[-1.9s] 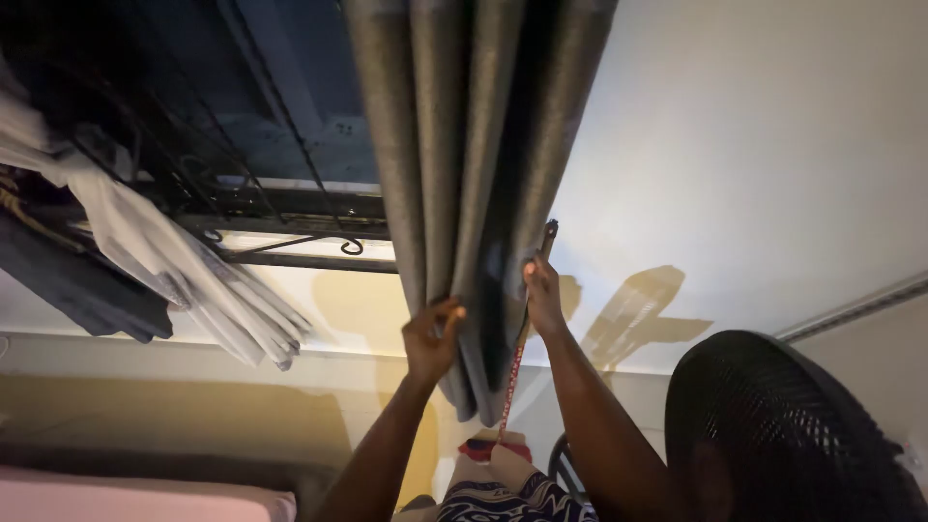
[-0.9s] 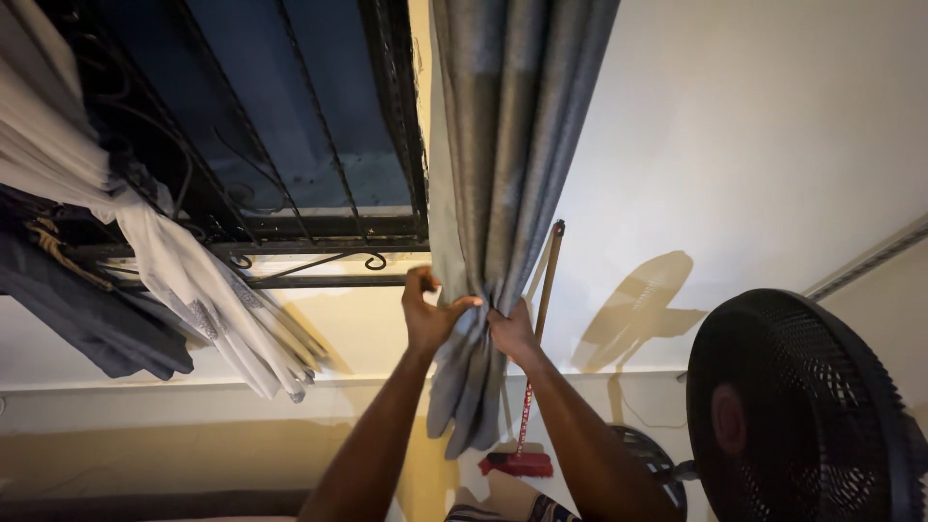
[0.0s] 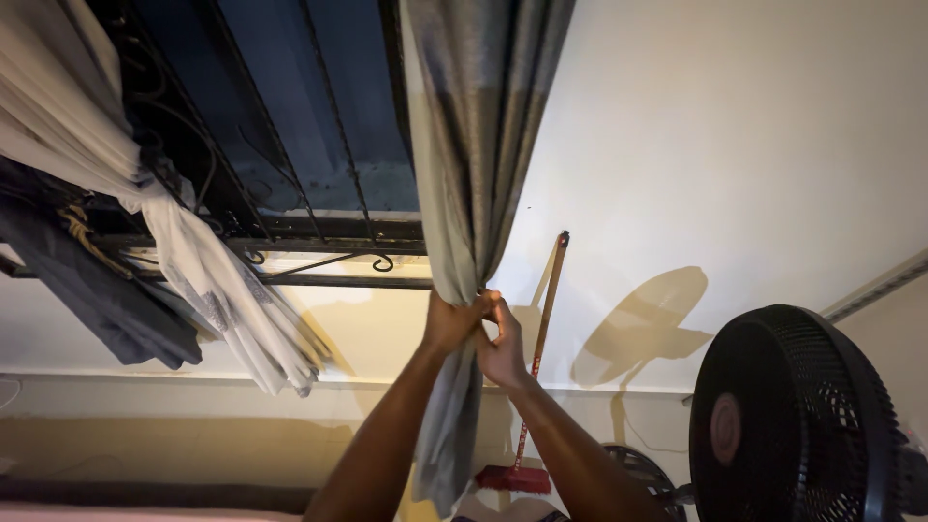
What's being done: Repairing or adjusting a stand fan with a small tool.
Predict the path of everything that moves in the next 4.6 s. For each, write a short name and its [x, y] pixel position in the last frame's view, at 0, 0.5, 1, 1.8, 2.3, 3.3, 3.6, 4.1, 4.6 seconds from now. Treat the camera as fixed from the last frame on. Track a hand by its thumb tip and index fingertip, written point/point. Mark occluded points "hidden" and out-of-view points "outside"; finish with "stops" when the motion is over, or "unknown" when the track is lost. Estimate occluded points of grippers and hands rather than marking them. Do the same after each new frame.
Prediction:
grey curtain: [467, 225] [483, 221] [475, 221] [465, 208] [496, 217] [421, 162] [414, 171] [410, 154] [388, 153]
left hand: [494, 294]/[486, 283] [494, 332]/[478, 279] [490, 305]/[478, 280] [470, 334]/[439, 293] [450, 322]/[420, 271] [361, 195]/[340, 173] [366, 190]/[348, 183] [367, 196]/[372, 176] [366, 193]/[387, 185]
right hand: [473, 320]/[478, 288] [475, 299]/[467, 283] [491, 311]/[493, 308] [476, 310]/[465, 281] [449, 258]/[440, 246] [398, 222]/[409, 202] [372, 225]/[380, 210] [394, 165]/[406, 173] [374, 184]/[373, 191]

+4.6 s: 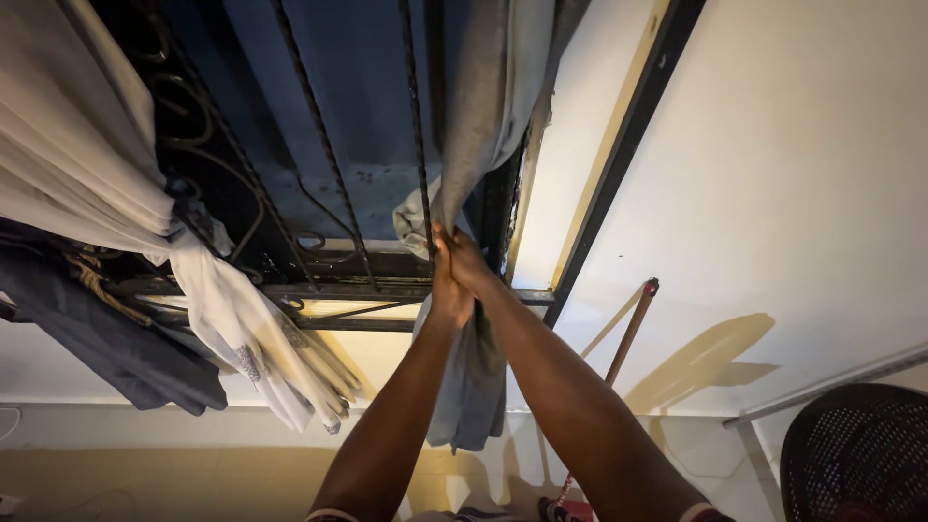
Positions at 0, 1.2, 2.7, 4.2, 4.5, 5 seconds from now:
grey curtain: [457, 196] [462, 197] [452, 356] stops
broom with red head: [609, 380] [609, 380] [596, 413] [541, 480] [526, 493] outside
left hand: [436, 245]/[453, 230] [445, 249]/[442, 223] [599, 354]/[595, 327] [590, 518]/[598, 511] outside outside
right hand: [439, 230]/[432, 234] [436, 223]/[431, 219] [623, 304]/[625, 313] outside outside outside

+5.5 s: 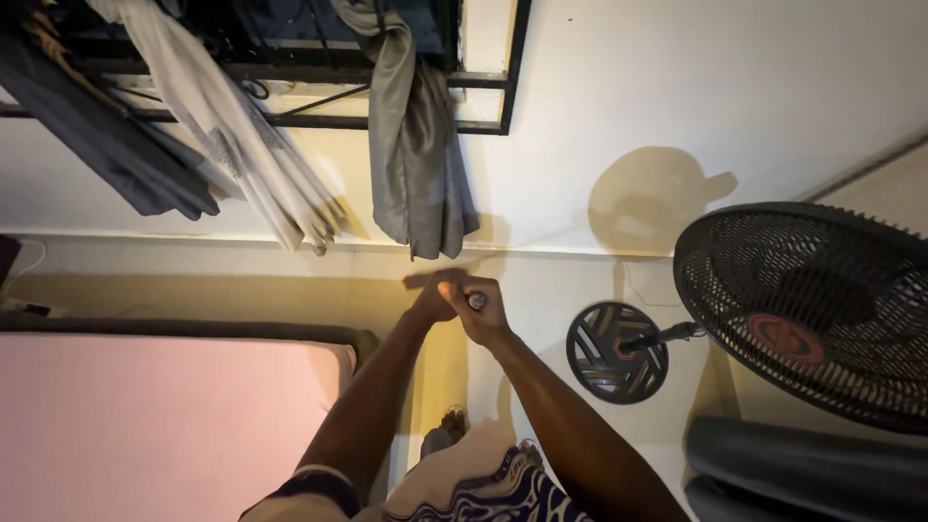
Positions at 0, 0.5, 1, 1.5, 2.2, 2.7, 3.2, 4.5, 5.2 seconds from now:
broom with red head: [452, 290] [473, 355] [493, 379] [479, 315] [555, 363] [580, 294] [605, 390] [572, 399] [462, 391]
left hand: [472, 295]/[469, 288] [506, 379]/[502, 374] [515, 373]/[514, 361] [504, 320]/[498, 310] [573, 359]/[569, 360] [589, 307]/[587, 280] [631, 387]/[631, 374] [577, 386]/[577, 356] [489, 381]/[488, 369]
right hand: [446, 287]/[465, 307] [475, 367]/[485, 385] [496, 372]/[502, 391] [473, 316]/[486, 328] [569, 356]/[565, 375] [582, 289]/[582, 302] [627, 356]/[625, 392] [567, 396]/[586, 421] [461, 400]/[466, 411]

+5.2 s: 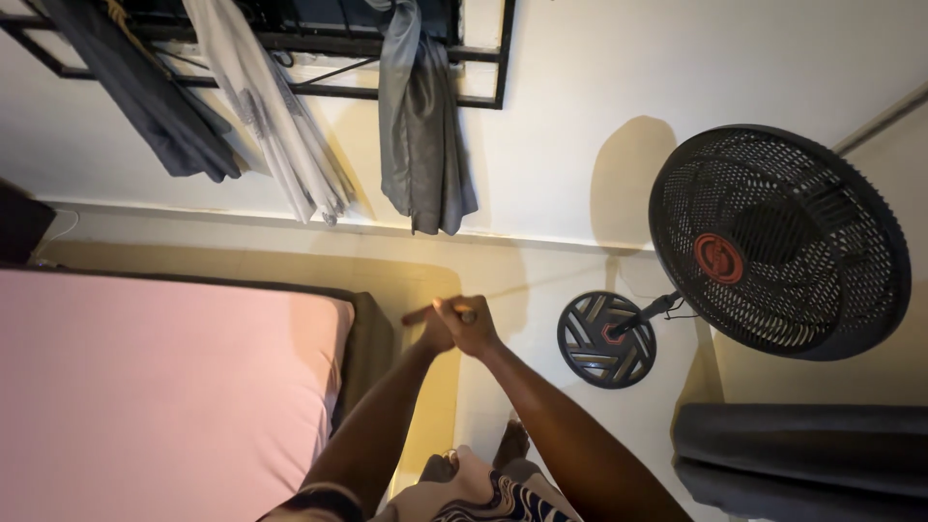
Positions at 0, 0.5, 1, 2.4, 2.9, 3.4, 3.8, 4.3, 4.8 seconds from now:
broom with red head: [442, 315] [454, 352] [467, 346] [596, 291] [628, 294] [631, 294] [650, 283] [671, 264] [672, 261]
black stand fan: [764, 249] [764, 249] [764, 249] [764, 249] [764, 249] [764, 249] [764, 249] [761, 214] [741, 210]
left hand: [470, 320]/[470, 311] [469, 351]/[471, 342] [487, 350]/[484, 342] [619, 307]/[624, 298] [642, 293]/[646, 288] [684, 259]/[658, 265] [682, 236]/[650, 246] [679, 217]/[659, 232] [668, 214]/[652, 233]
right hand: [436, 302]/[441, 316] [429, 336]/[448, 369] [459, 329]/[475, 359] [615, 261]/[611, 291] [631, 257]/[640, 267] [753, 252]/[752, 251] [853, 248]/[856, 247] [869, 225]/[890, 213] [835, 209]/[854, 214]

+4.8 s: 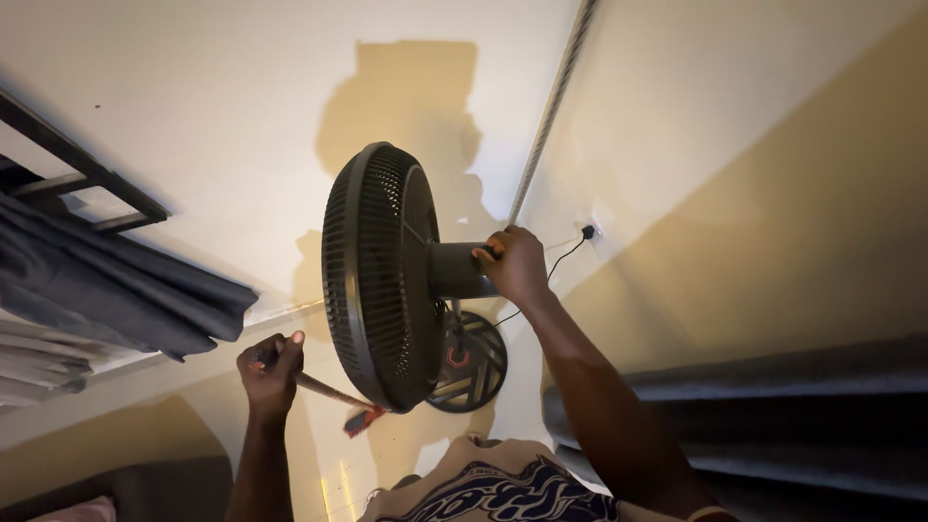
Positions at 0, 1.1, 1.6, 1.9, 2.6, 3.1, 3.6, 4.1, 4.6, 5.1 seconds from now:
broom with red head: [322, 389] [336, 412] [365, 481] [422, 491] [515, 395] [545, 349] [560, 301] [571, 274] stops
left hand: [300, 335]/[283, 368] [315, 359]/[310, 398] [362, 430]/[336, 467] [430, 444]/[423, 450] [510, 343]/[497, 350] [562, 288]/[551, 302] [592, 244]/[567, 269] [600, 224]/[569, 243] stops
right hand: [476, 255]/[492, 254] [483, 258]/[487, 254] [477, 259]/[484, 257] [481, 260]/[484, 257] [495, 264]/[494, 251] [553, 257]/[553, 244] [587, 275]/[594, 243] [597, 262]/[597, 234] [598, 263]/[600, 233] [589, 255]/[594, 232]

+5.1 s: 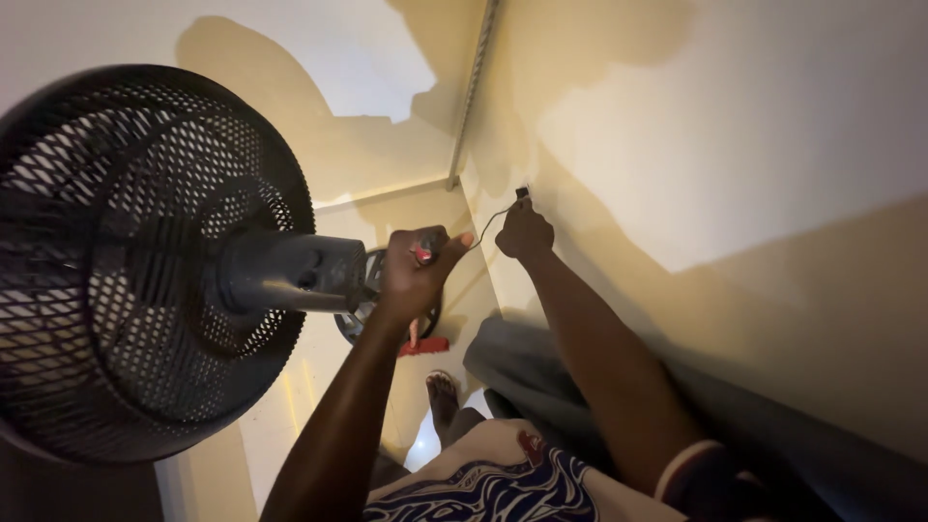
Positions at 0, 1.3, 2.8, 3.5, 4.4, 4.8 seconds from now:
broom with red head: [415, 316] [289, 439] [302, 497] outside outside outside
black stand fan: [181, 268] [181, 268] [244, 267] [358, 288] [420, 371] [425, 352]
left hand: [469, 239]/[433, 267] [255, 458]/[281, 451] [311, 467]/[322, 479] outside outside outside
right hand: [509, 233]/[522, 202] [310, 437]/[301, 408] [330, 274]/[329, 271] [411, 304]/[405, 297] [457, 358]/[451, 353] [455, 363]/[457, 356]

